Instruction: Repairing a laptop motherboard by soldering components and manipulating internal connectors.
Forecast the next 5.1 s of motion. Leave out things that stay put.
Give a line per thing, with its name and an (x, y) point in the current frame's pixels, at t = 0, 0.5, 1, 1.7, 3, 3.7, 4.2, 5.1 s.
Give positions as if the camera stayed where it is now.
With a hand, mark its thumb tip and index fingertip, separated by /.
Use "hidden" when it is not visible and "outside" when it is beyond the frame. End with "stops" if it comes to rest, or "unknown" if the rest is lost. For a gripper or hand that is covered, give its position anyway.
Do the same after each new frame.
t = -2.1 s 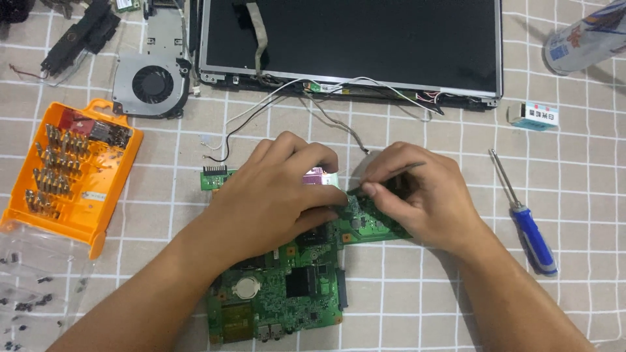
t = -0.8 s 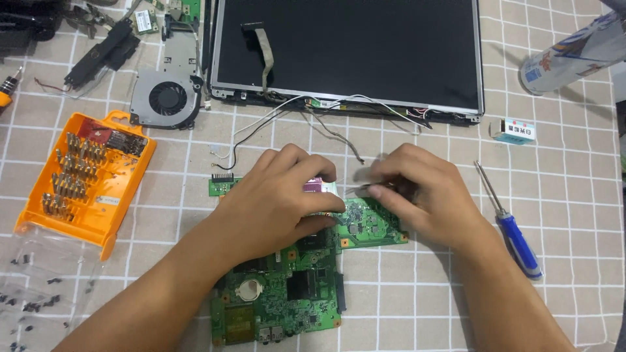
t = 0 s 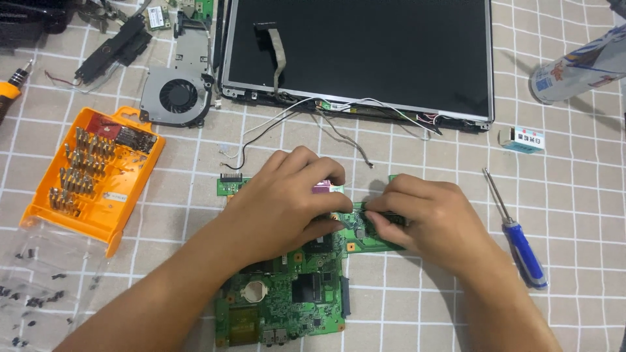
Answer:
thin metal tweezers: (372, 206) (370, 209) (373, 211) (376, 212) (442, 149) (378, 204) (379, 206) (406, 179)
right hand: (369, 212)/(369, 210) (368, 211)/(374, 215) (370, 212)/(379, 216) (374, 214)/(376, 216) (433, 153)/(429, 149) (376, 210)/(374, 203) (376, 211)/(377, 207) (400, 182)/(402, 178)

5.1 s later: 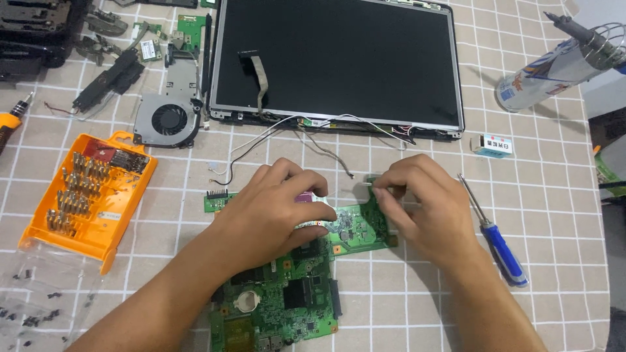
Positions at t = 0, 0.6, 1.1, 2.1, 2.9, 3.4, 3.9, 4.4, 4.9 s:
thin metal tweezers: (381, 186) (357, 214) (350, 212) (354, 214) (352, 215) (353, 210) (358, 216) (353, 215) (352, 214)
left hand: (320, 232)/(326, 221) (320, 232)/(325, 212) (321, 230)/(326, 210) (327, 211)/(322, 212) (326, 212)/(324, 211) (326, 204)/(321, 206) (327, 211)/(321, 212) stops
right hand: (377, 189)/(378, 185) (356, 217)/(354, 212) (354, 217)/(349, 210) (356, 217)/(353, 211) (356, 212)/(358, 213) (348, 210)/(354, 212) (353, 217)/(355, 214) (350, 212)/(355, 212) (352, 211)/(356, 212)

